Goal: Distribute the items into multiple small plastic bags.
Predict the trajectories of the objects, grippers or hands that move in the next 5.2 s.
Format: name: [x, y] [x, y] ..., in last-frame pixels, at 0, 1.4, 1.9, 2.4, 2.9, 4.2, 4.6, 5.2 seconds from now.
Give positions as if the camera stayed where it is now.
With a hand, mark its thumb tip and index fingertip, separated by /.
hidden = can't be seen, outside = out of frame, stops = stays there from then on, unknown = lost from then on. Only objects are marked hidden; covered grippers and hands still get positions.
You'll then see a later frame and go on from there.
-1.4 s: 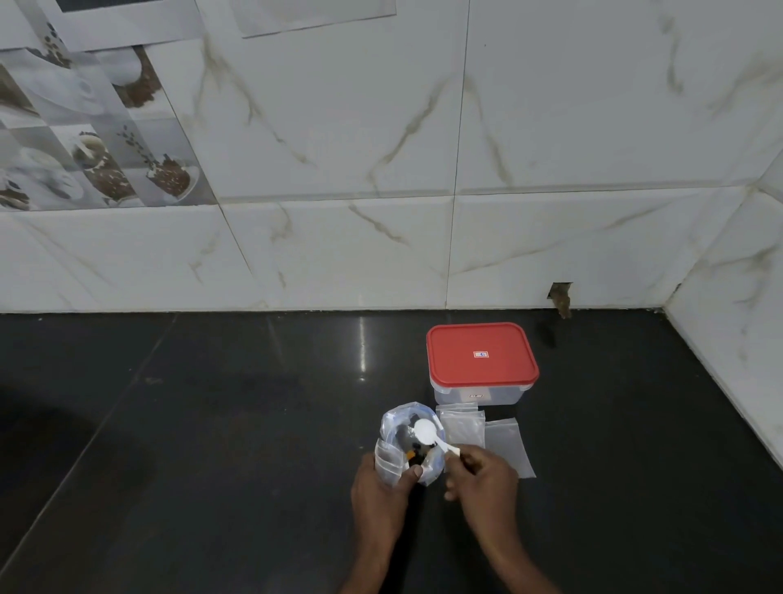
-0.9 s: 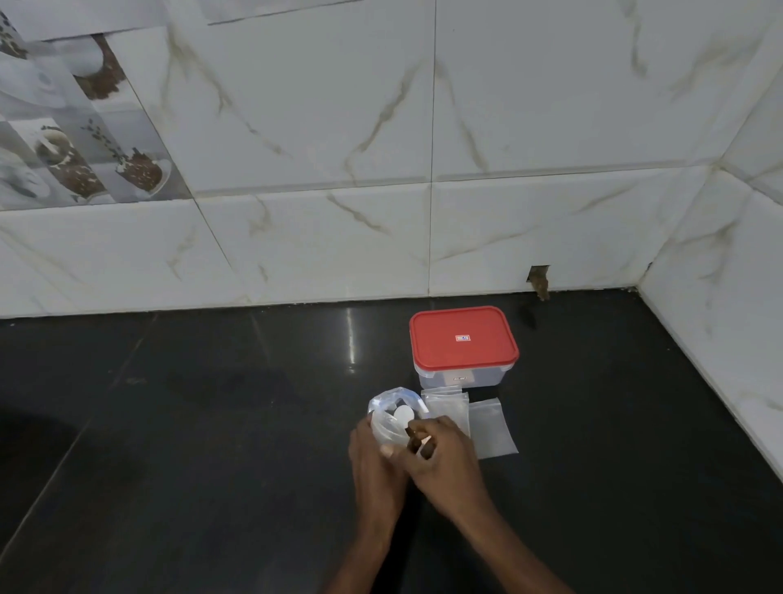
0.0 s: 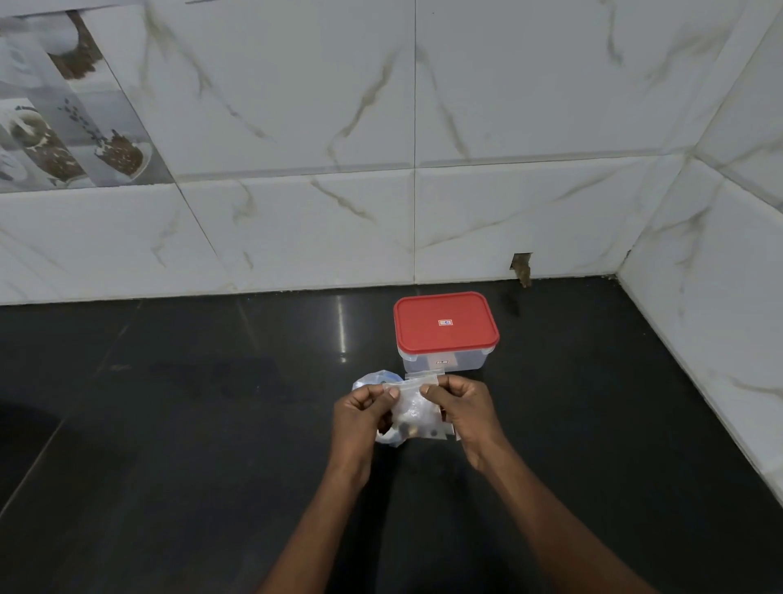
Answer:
small clear zip bag: [416, 409] [454, 429] [453, 424] [443, 420] [437, 425] [430, 435] [430, 433] [433, 439]
left hand: [396, 391]/[400, 397] [433, 409]/[434, 410] [425, 410]/[426, 413] [417, 404]/[417, 415] [415, 409]/[418, 407] [419, 413]/[414, 421] [414, 414]/[417, 418] [425, 421]/[422, 418]
right hand: [423, 391]/[420, 390] [441, 404]/[436, 399] [431, 405]/[432, 394] [426, 403]/[427, 396] [436, 400]/[436, 405] [418, 411]/[418, 414] [435, 408]/[432, 414] [427, 415]/[424, 419]

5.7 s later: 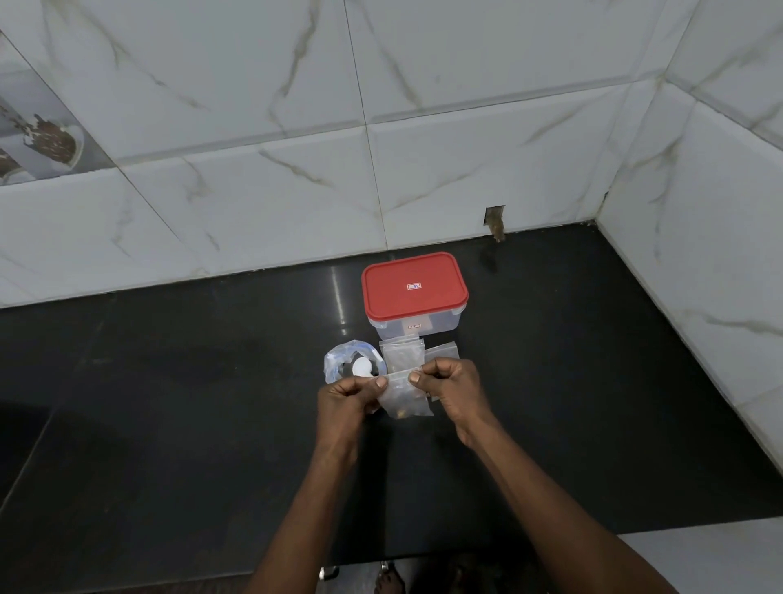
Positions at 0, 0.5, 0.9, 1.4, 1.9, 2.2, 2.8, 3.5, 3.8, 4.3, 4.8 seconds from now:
small clear zip bag: [405, 393] [414, 368] [360, 359] [321, 356] [359, 381] stops
small clear zip bag: [443, 353] [443, 353] [443, 353] [443, 353] [436, 373] [414, 369] [396, 386] [367, 382] [344, 391] [319, 397] [340, 415]
left hand: [384, 383]/[386, 387] [393, 362]/[392, 357] [331, 400]/[330, 391] [326, 392]/[322, 377] [334, 387]/[324, 374] [362, 370]/[368, 376] [375, 394]/[371, 377] [392, 395]/[366, 354] [374, 389]/[351, 361] [335, 390]/[325, 378] [345, 410]/[345, 401]
right hand: [412, 377]/[414, 382] [428, 384]/[424, 383] [405, 379]/[415, 372] [408, 408]/[398, 385] [460, 375]/[459, 367] [438, 378]/[437, 372] [403, 406]/[398, 394] [397, 361]/[391, 370] [370, 361]/[368, 367] [372, 376]/[376, 380] [382, 401]/[378, 391]

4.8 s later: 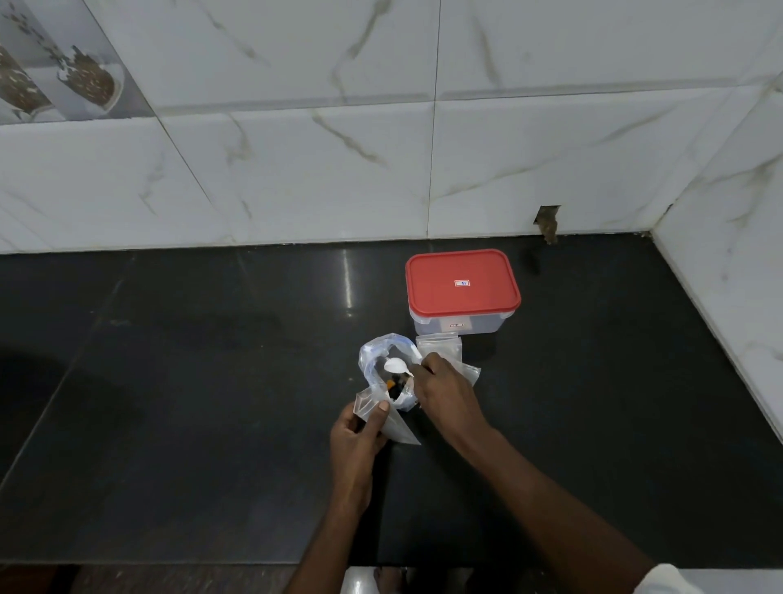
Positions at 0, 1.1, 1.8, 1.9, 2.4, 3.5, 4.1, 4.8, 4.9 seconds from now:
white plastic measuring spoon: [403, 370] [398, 374] [404, 362] [401, 366] [411, 371] [395, 381] [408, 354] [414, 368] [414, 366]
large zip bag with blue seal: [389, 369] [389, 369] [389, 369] [389, 369] [399, 358] [399, 353] stops
small clear zip bag: [383, 415] [384, 390] [375, 411] [381, 416] [392, 405] [390, 399] [393, 416] [405, 415] [405, 415]
left hand: [383, 407]/[382, 397] [403, 388]/[377, 369] [382, 398]/[371, 389] [379, 401]/[375, 395] [391, 394]/[389, 384] [408, 393]/[390, 375] [404, 407]/[389, 393] [410, 399]/[398, 390] [410, 399]/[398, 389]
right hand: [420, 401]/[417, 390] [421, 386]/[414, 377] [419, 367]/[413, 360] [415, 370]/[409, 365] [420, 368]/[421, 376] [426, 397]/[419, 387] [427, 369]/[421, 363] [433, 360]/[434, 369] [435, 357]/[436, 365]

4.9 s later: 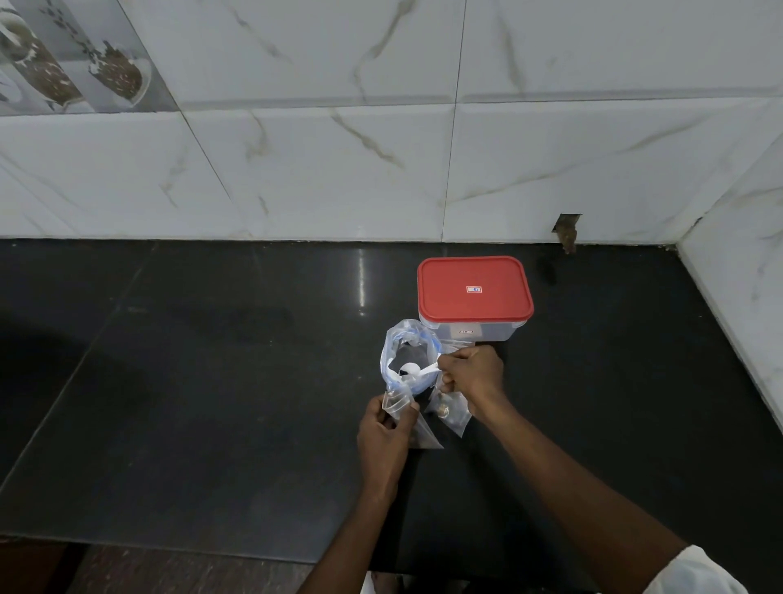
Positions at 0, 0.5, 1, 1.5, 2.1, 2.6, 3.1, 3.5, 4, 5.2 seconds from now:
white plastic measuring spoon: [421, 371] [419, 352] [401, 389] [425, 367] stops
small clear zip bag: [409, 420] [395, 411] [392, 406] [393, 403] [408, 409] [434, 410] [456, 423] [463, 427] [465, 417] [456, 406]
left hand: [414, 404]/[403, 393] [405, 403]/[390, 388] [412, 404]/[384, 377] [410, 402]/[385, 379] [423, 405]/[404, 381] [422, 391]/[428, 396] [440, 396]/[438, 402] [446, 403]/[445, 408] [448, 394]/[440, 404] [442, 389]/[432, 366]
right hand: [443, 363]/[443, 372] [448, 352]/[443, 356] [430, 412]/[424, 398] [439, 369]/[440, 359] [420, 393]/[423, 382] [444, 390]/[443, 383] [446, 397]/[443, 389] [444, 399]/[444, 388] [449, 389]/[448, 386] [464, 386]/[459, 387]

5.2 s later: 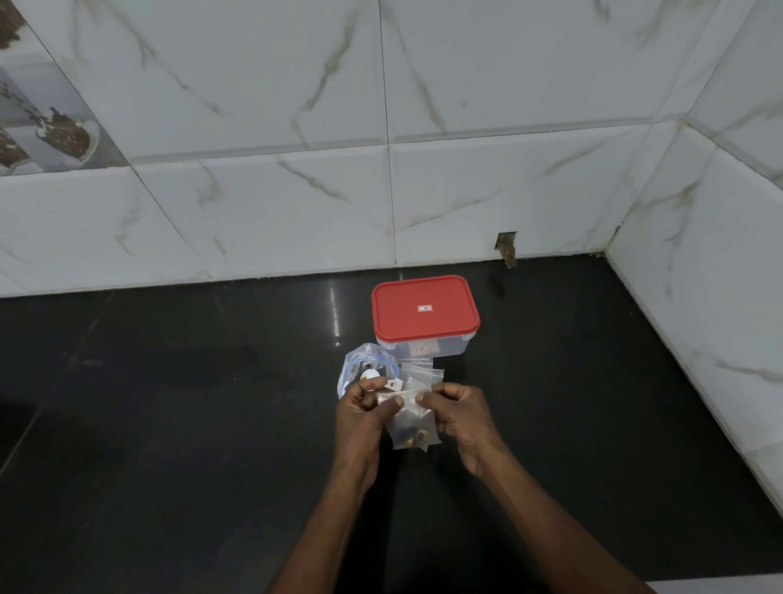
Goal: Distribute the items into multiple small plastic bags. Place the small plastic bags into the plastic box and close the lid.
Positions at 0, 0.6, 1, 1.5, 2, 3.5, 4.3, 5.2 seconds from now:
white plastic measuring spoon: [380, 381] [380, 381] [380, 381] [380, 381] [380, 381] [364, 381] [382, 368] [472, 394]
large zip bag with blue seal: [367, 370] [367, 370] [367, 370] [367, 370] [367, 370] [364, 383] [367, 383] [337, 378]
small clear zip bag: [411, 419] [412, 418] [410, 409] [456, 399] [424, 407] [424, 422] stops
left hand: [399, 404]/[389, 384] [412, 405]/[395, 383] [413, 396]/[400, 382] [419, 439]/[425, 429] [407, 444]/[416, 443] [353, 390]/[350, 395] [350, 391]/[348, 394] [318, 393]/[326, 395]
right hand: [418, 399]/[414, 401] [413, 403]/[412, 408] [426, 400]/[420, 397] [471, 396]/[463, 397] [434, 405]/[439, 399] [401, 411]/[393, 403] [416, 382]/[415, 381] [405, 378]/[398, 380]

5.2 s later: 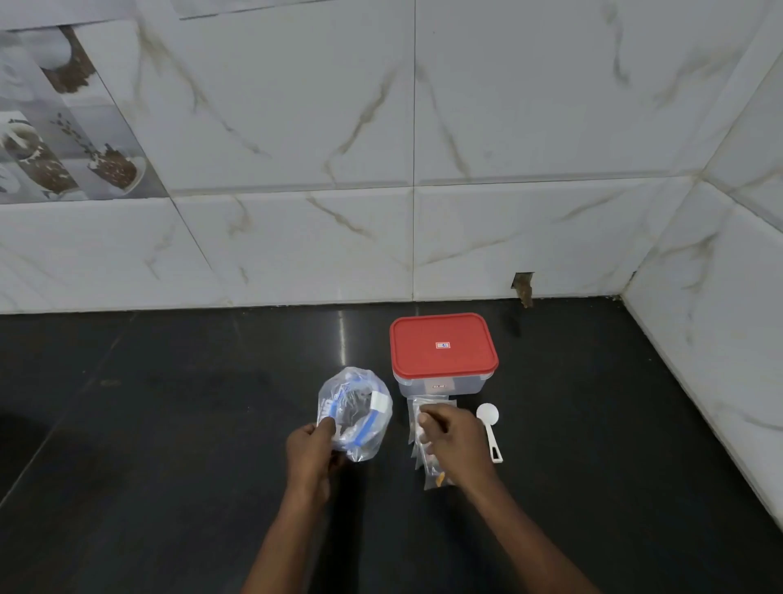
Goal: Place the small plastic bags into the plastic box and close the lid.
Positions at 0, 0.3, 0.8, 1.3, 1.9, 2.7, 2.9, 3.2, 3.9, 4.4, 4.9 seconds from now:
large zip bag with blue seal: [355, 413] [376, 404] [406, 411] [411, 404] [415, 422] [422, 424] [420, 423] [418, 409] [423, 409] [417, 426] [425, 424]
left hand: [334, 427]/[341, 429] [361, 419]/[366, 416] [383, 429]/[384, 427] [382, 398]/[386, 405] [394, 395]/[398, 393] [386, 417]/[383, 415] [374, 410]/[377, 408] [384, 390]/[381, 404] [397, 386]/[402, 400] [396, 413]/[391, 401] [414, 397]/[393, 363]
right hand: [423, 417]/[416, 418] [399, 411]/[392, 397] [456, 425]/[445, 415] [461, 403]/[445, 398] [433, 417]/[436, 414] [466, 416]/[463, 394] [459, 425]/[457, 413] [449, 402]/[450, 401] [449, 388]/[443, 391] [440, 417]/[442, 401] [461, 412]/[468, 402]

